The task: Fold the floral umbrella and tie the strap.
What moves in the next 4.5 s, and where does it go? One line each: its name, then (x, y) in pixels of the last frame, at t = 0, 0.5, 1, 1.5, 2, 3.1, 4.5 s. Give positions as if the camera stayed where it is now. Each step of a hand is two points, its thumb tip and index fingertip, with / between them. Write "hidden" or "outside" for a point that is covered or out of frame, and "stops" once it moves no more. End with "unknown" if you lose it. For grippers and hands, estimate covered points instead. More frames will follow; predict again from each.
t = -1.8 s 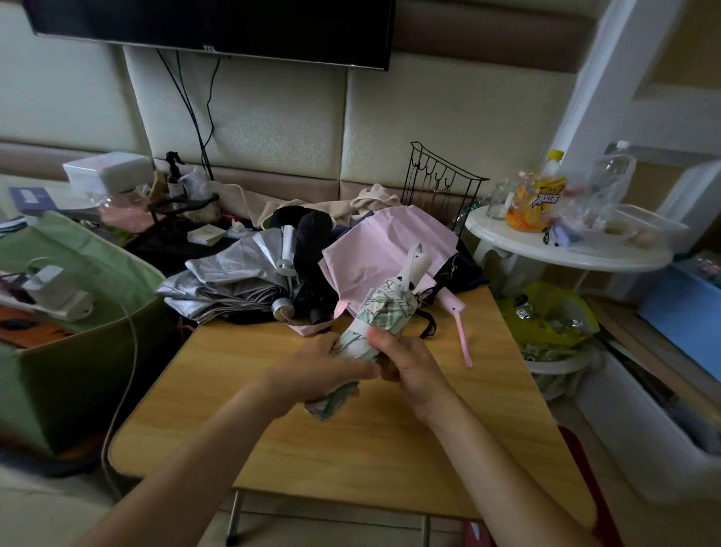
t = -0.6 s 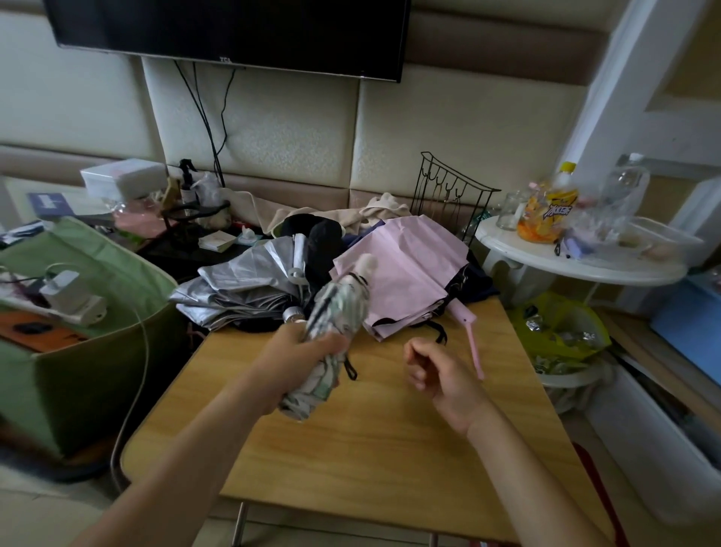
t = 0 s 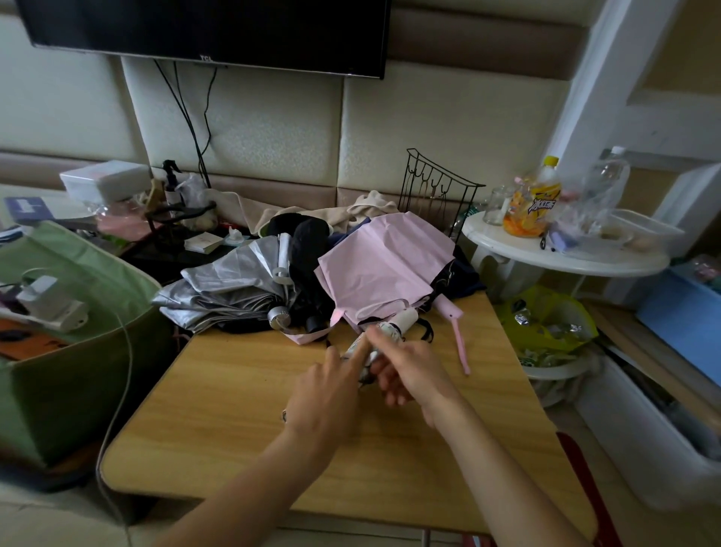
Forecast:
green and white floral umbrella: (358, 352) (354, 357) (342, 362) (341, 367) (347, 371) (353, 368) (481, 348)
left hand: (354, 373)/(372, 322) (360, 374)/(353, 316) (354, 372)/(343, 352) (361, 376)/(349, 367) (380, 357)/(361, 360) (374, 366)/(360, 365) (411, 405)/(404, 365)
right hand: (373, 325)/(371, 372) (361, 360)/(365, 341) (363, 355)/(362, 365) (355, 361)/(360, 374) (363, 354)/(354, 354) (371, 351)/(366, 348) (465, 370)/(475, 336)

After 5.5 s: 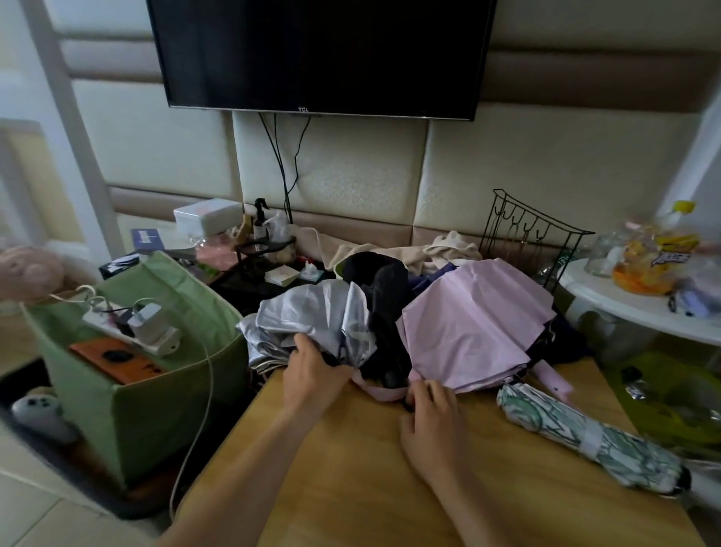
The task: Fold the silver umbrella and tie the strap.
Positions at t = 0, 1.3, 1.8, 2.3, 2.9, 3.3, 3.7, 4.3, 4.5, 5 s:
silver umbrella: (310, 327) (347, 432) (408, 387) (443, 449) (449, 495) (425, 416) (433, 384) (426, 372) (430, 372) (442, 403)
left hand: (351, 366)/(319, 350) (318, 464)/(309, 447) (374, 454)/(361, 428) (406, 473)/(398, 379) (391, 421)/(401, 426) (378, 408)/(354, 425) (408, 390)/(366, 418) (389, 396)/(369, 372) (391, 395)/(380, 389) (403, 419)/(401, 414)
right hand: (407, 424)/(409, 389) (429, 388)/(426, 385) (475, 386)/(430, 404) (465, 392)/(459, 355) (477, 419)/(447, 431) (484, 421)/(452, 363) (450, 416)/(444, 429) (443, 430)/(444, 385) (444, 432)/(450, 384) (480, 416)/(495, 388)

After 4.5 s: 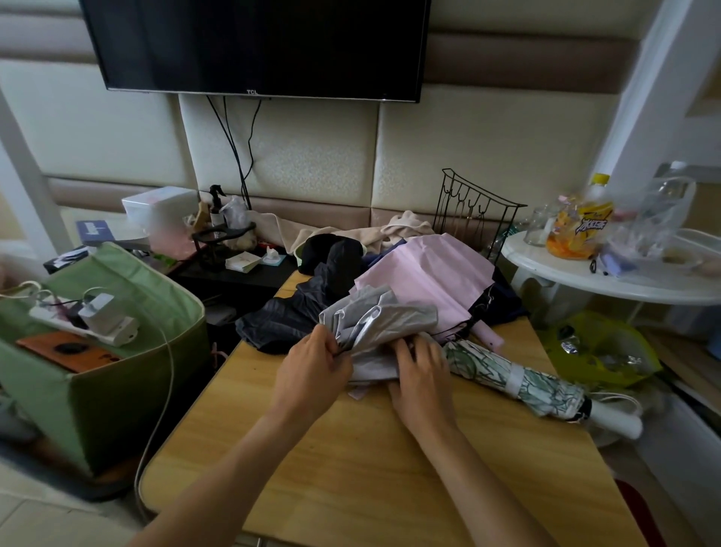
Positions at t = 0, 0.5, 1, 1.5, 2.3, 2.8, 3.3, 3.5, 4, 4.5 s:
silver umbrella: (375, 335) (380, 356) (380, 364) (384, 396) (382, 403) (381, 400) (381, 405) stops
left hand: (342, 359)/(331, 354) (351, 378)/(349, 372) (360, 392)/(357, 384) (354, 453)/(354, 445) (349, 463)/(348, 472) (367, 464)/(350, 464) (343, 473)/(350, 467) (353, 484)/(344, 496) (351, 498)/(330, 511) (368, 451)/(372, 433)
right hand: (395, 389)/(398, 347) (416, 367)/(430, 343) (425, 370)/(416, 374) (418, 460)/(417, 461) (419, 511)/(433, 523) (444, 452)/(443, 456) (442, 505)/(443, 506) (437, 531)/(446, 540) (432, 525)/(462, 540) (419, 435)/(435, 438)

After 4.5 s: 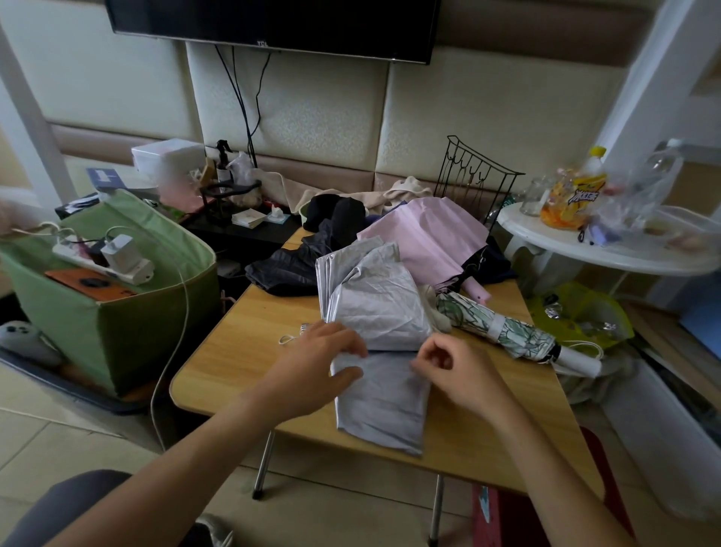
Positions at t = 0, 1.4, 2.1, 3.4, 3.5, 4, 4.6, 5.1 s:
left hand: (365, 368)/(369, 354) (368, 350)/(360, 343) (358, 325)/(360, 328) (378, 340)/(361, 307) (379, 342)/(360, 309) (358, 319)/(366, 295) (357, 395)/(340, 383) (350, 419)/(332, 387)
right hand: (409, 362)/(422, 365) (404, 321)/(415, 305) (432, 328)/(433, 349) (436, 325)/(436, 341) (437, 324)/(435, 341) (456, 313)/(439, 340) (423, 329)/(421, 359) (396, 367)/(403, 386)

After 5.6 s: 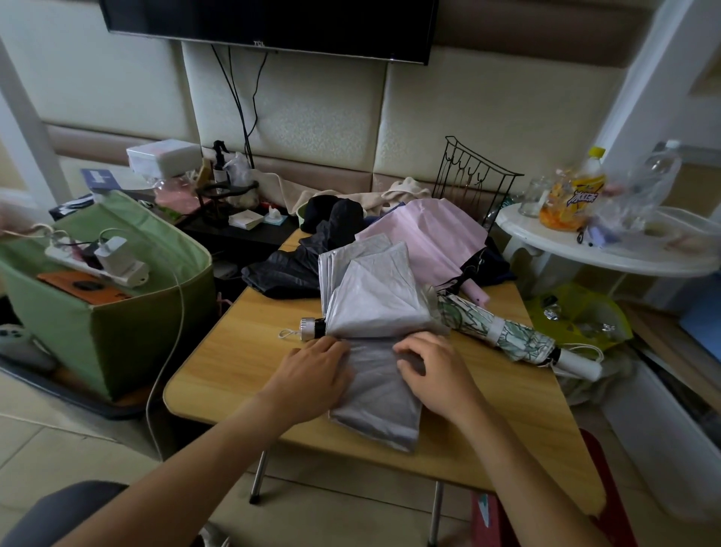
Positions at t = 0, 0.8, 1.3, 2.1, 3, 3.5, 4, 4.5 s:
left hand: (354, 364)/(352, 345) (346, 367)/(353, 336) (347, 410)/(350, 342) (353, 418)/(357, 346) (341, 367)/(345, 370) (349, 388)/(333, 339) (353, 380)/(356, 329) (355, 382)/(354, 332)
right hand: (400, 359)/(394, 349) (352, 430)/(368, 406) (359, 397)/(367, 397) (411, 303)/(428, 289) (413, 333)/(407, 351) (431, 297)/(432, 310) (394, 350)/(388, 323) (382, 345)/(382, 328)

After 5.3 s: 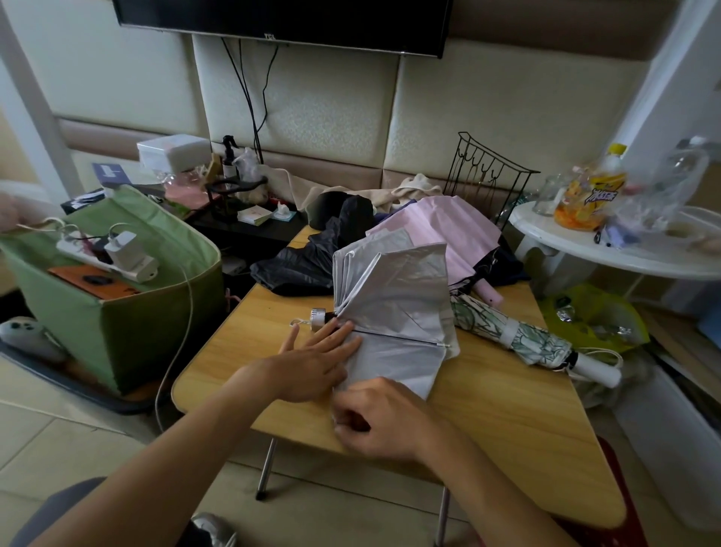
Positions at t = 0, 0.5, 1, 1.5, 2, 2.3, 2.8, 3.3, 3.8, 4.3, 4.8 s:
left hand: (346, 365)/(361, 332) (356, 422)/(358, 333) (366, 370)/(361, 337) (347, 346)/(344, 357) (383, 379)/(372, 331) (364, 408)/(366, 346) (355, 438)/(365, 349) (358, 426)/(367, 349) (331, 305)/(352, 337) (345, 349)/(341, 357) (358, 336)/(358, 335)
right hand: (337, 422)/(345, 420) (366, 400)/(379, 351) (404, 326)/(433, 288) (356, 405)/(348, 391) (360, 396)/(373, 334) (359, 419)/(369, 341) (418, 304)/(425, 277) (408, 280)/(415, 270) (407, 398)/(410, 388) (357, 380)/(372, 360) (381, 345)/(383, 341)

